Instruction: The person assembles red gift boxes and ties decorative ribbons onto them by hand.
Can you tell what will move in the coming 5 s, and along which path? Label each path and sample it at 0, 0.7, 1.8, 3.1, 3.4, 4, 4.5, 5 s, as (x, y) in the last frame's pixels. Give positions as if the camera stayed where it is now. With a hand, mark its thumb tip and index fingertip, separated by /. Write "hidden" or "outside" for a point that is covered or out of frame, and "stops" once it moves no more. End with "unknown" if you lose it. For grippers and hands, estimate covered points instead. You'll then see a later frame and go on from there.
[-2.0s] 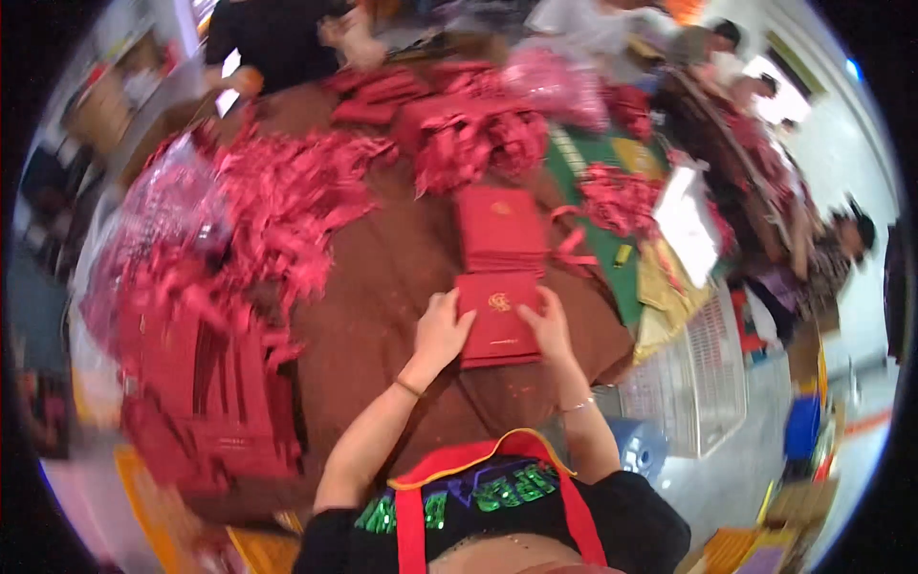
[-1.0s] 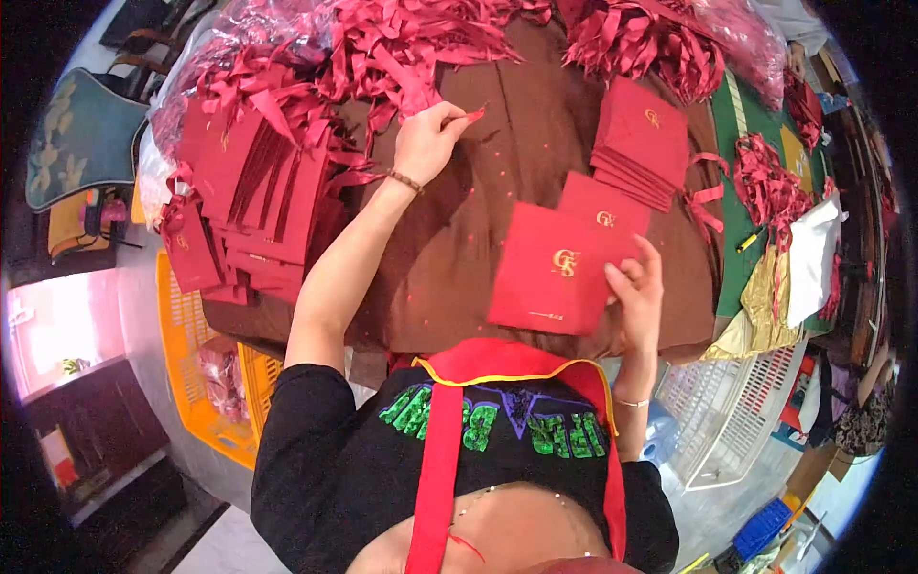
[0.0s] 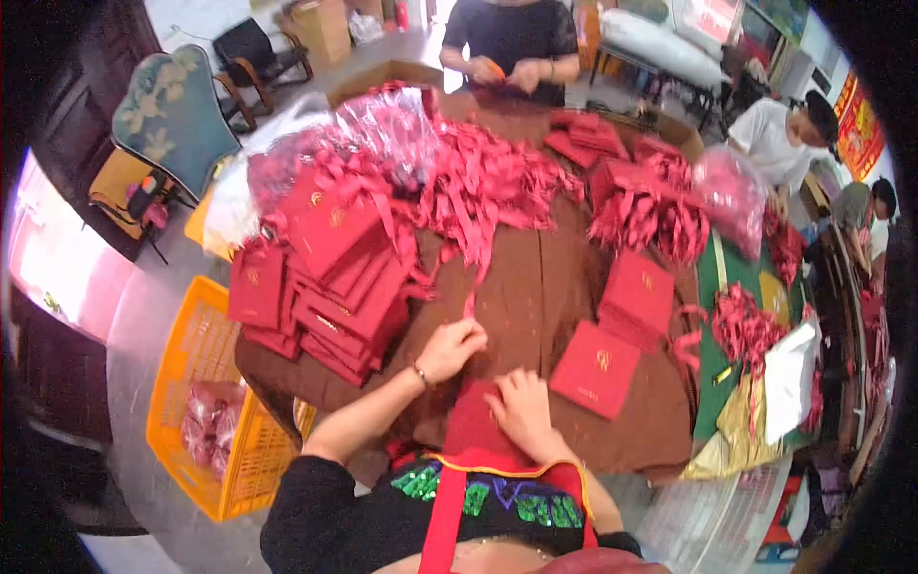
red satin ribbon: (475, 287) (416, 350) (406, 367) (403, 362) stops
left hand: (481, 338)/(479, 340) (480, 360)/(483, 350) (477, 383)/(476, 380) (476, 387)/(475, 383) stops
right hand: (489, 397)/(500, 382) (508, 397)/(514, 388) (506, 390)/(499, 387) (502, 394)/(490, 389) stops

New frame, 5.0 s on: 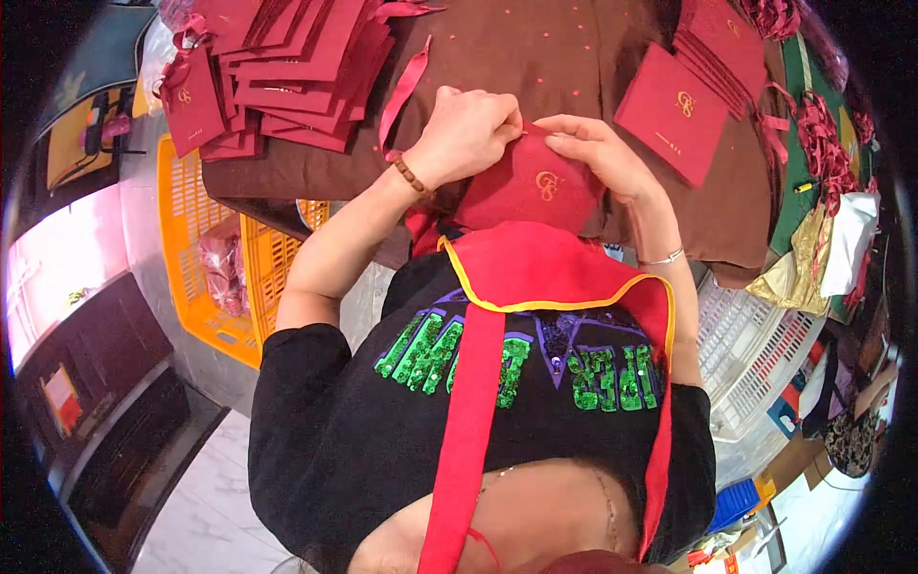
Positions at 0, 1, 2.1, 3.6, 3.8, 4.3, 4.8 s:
red satin ribbon: (397, 103) (400, 105) (415, 101) (488, 146) (492, 144) (576, 139) (548, 124)
left hand: (514, 130)/(507, 126) (524, 140)/(518, 139) (526, 143)/(530, 122) (448, 71)/(432, 56) (452, 65)/(452, 52) (567, 133)/(588, 121) (550, 150)/(556, 136)
right hand: (548, 141)/(530, 129) (550, 144)/(533, 131) (546, 145)/(534, 129) (573, 169)/(589, 142) (576, 180)/(594, 153) (580, 187)/(597, 168) (592, 172)/(586, 161)

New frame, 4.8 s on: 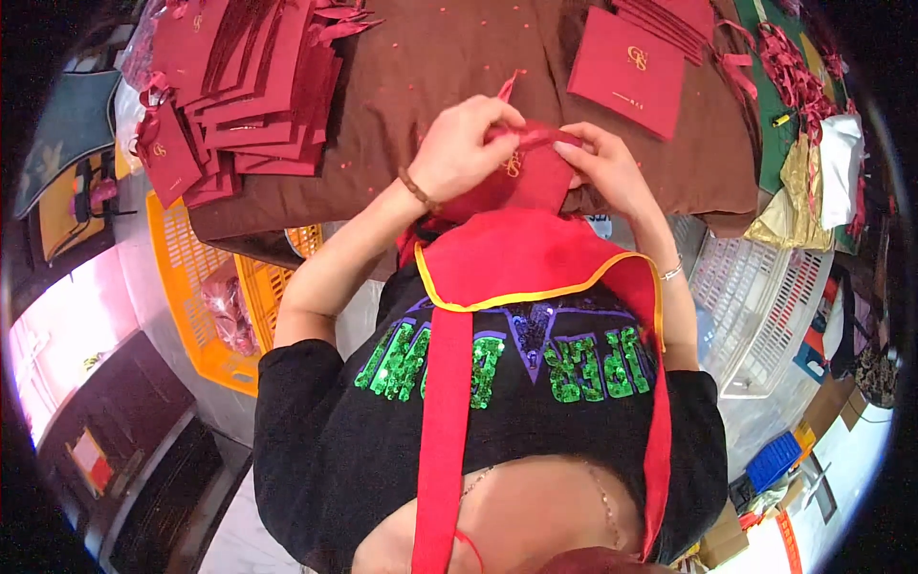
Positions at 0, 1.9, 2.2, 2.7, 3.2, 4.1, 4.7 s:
red paper gift bag with gold logo: (514, 175) (525, 169) (530, 169) (529, 170) (528, 171) (535, 174) (495, 182)
red satin ribbon: (502, 108) (496, 107) (466, 137) (458, 143) (458, 144) (456, 147) (469, 187)
left hand: (510, 133)/(513, 118) (541, 140)/(531, 136) (545, 146)/(540, 143) (539, 143)/(528, 137) (546, 151)/(540, 148) (549, 159)/(547, 154) (540, 140)/(549, 129)
right hand: (559, 147)/(553, 138) (553, 154)/(549, 147) (556, 154)/(550, 148) (556, 157)/(552, 150) (560, 157)/(555, 148) (563, 165)/(557, 155) (548, 165)/(549, 149)

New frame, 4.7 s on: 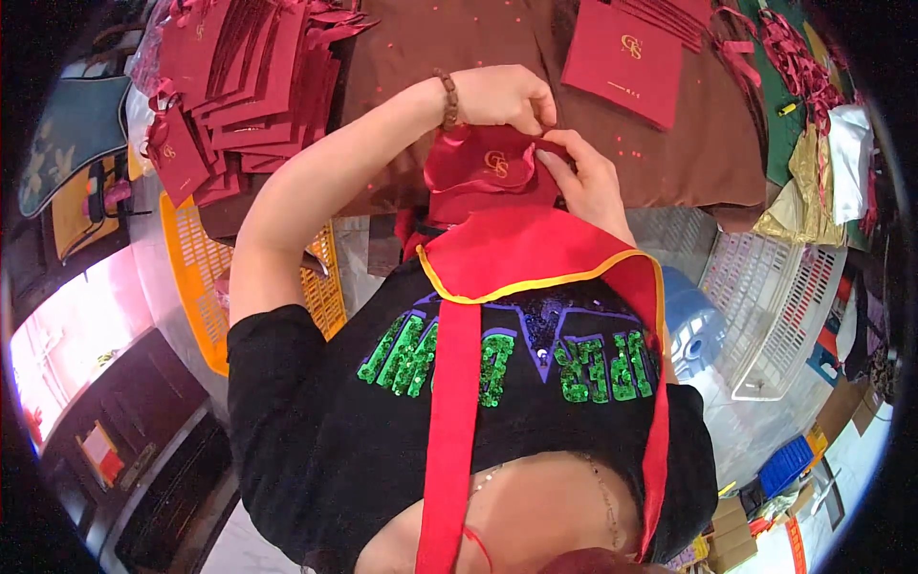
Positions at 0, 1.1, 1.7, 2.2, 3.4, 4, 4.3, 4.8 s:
red paper gift bag with gold logo: (492, 175) (489, 163) (531, 140) (517, 153) (523, 165) (524, 165) (537, 164) (543, 169)
red satin ribbon: (466, 181) (535, 65) (547, 49) (509, 59) (541, 78) stops
red satin ribbon: hidden hidden hidden outside (385, 29) (427, 39) (452, 76) (459, 73)
left hand: (535, 132)/(545, 121) (550, 17)/(538, 31) (501, 84)/(468, 41) outside (461, 76)/(461, 72) (476, 92)/(483, 85) (538, 151)/(540, 139) (552, 147)/(542, 143)
right hand: (544, 157)/(545, 140) (535, 162)/(539, 141) (602, 91)/(581, 78) (555, 153)/(560, 94) (583, 141)/(579, 150) (580, 135)/(568, 141) (575, 141)/(568, 140) (570, 154)/(571, 145)

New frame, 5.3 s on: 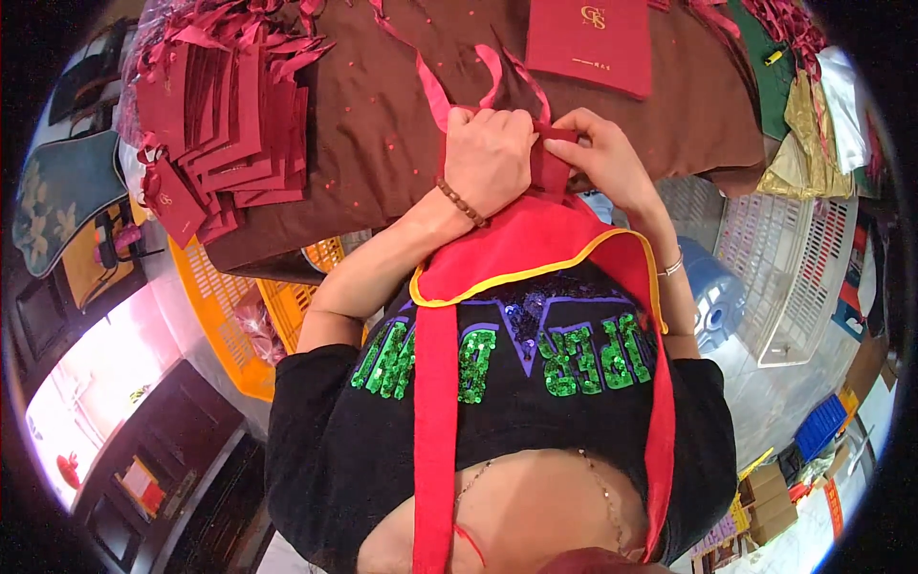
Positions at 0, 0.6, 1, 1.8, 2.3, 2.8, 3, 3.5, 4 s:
red paper gift bag with gold logo: (522, 158) (516, 163) (490, 172) (495, 154) (487, 158) (490, 161) (493, 164) (499, 164) (502, 166)
red satin ribbon: (506, 66) (508, 70) (516, 82) (504, 56) (493, 53) stops
red satin ribbon: (427, 80) (410, 56) (389, 55) (484, 84) (459, 78) (470, 152) (485, 151) (494, 153) (496, 154)
left hand: (532, 137)/(524, 138) (533, 141)/(531, 123) (521, 130)/(509, 130) (422, 34)/(388, 35) (399, 40)/(398, 30) (428, 128)/(436, 119) (463, 131)/(459, 118) (467, 125)/(462, 120) (471, 123)/(467, 118)
right hand: (550, 146)/(552, 140) (550, 150)/(549, 138) (541, 156)/(542, 140) (561, 116)/(562, 99) (509, 110)/(507, 101) (495, 119)/(495, 99) (495, 121)/(491, 103) (496, 128)/(489, 109) (498, 129)/(493, 108)

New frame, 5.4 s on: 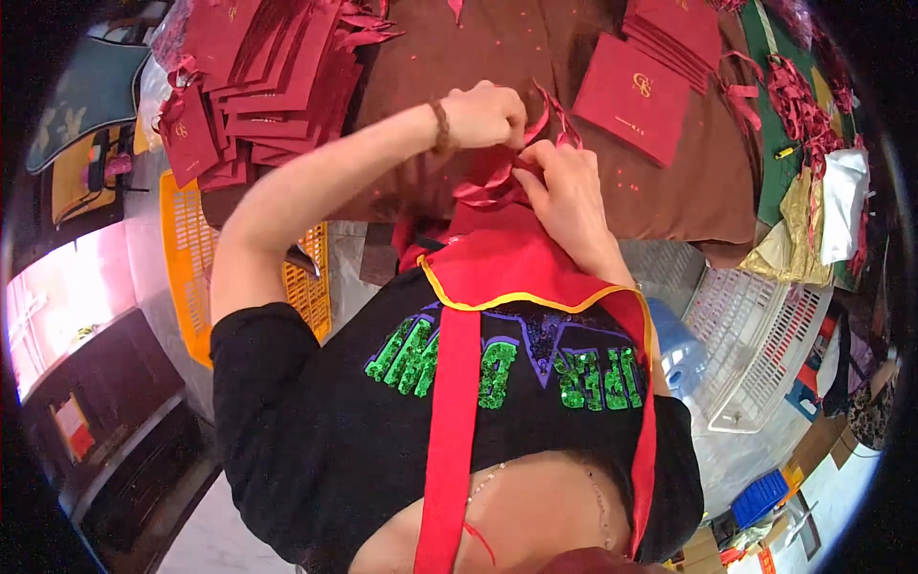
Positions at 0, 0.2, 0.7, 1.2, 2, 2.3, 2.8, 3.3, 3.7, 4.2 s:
red paper gift bag with gold logo: (495, 195) (497, 194) (519, 197) (499, 160) (367, 9) (234, 17) (229, 10) stops
red satin ribbon: (551, 112) (561, 117) (560, 145) (528, 60) outside outside hidden hidden hidden hidden
red satin ribbon: (485, 187) (512, 149) (514, 191) (535, 86) outside outside hidden hidden hidden hidden
red paper gift bag with gold logo: (631, 96) (631, 96) (631, 96) (631, 96) (631, 96) (631, 96) (631, 100) (590, 107) (551, 150) (534, 152)
left hand: (513, 145)/(507, 142) (530, 94)/(523, 93) (565, 123)/(552, 131) outside/(515, 13) (342, 68)/(323, 3) (241, 17)/outside (546, 53)/(536, 40) (506, 62)/(523, 48) (482, 44)/(487, 39) (470, 63)/(492, 46)
right hand: (519, 174)/(526, 163) (513, 174)/(518, 163) (549, 179)/(590, 131) (536, 176)/(573, 111) (565, 80)/(567, 60) (568, 119)/(569, 104) (671, 134)/(689, 124) (633, 128)/(650, 109) (596, 169)/(618, 114) (549, 136)/(578, 100)

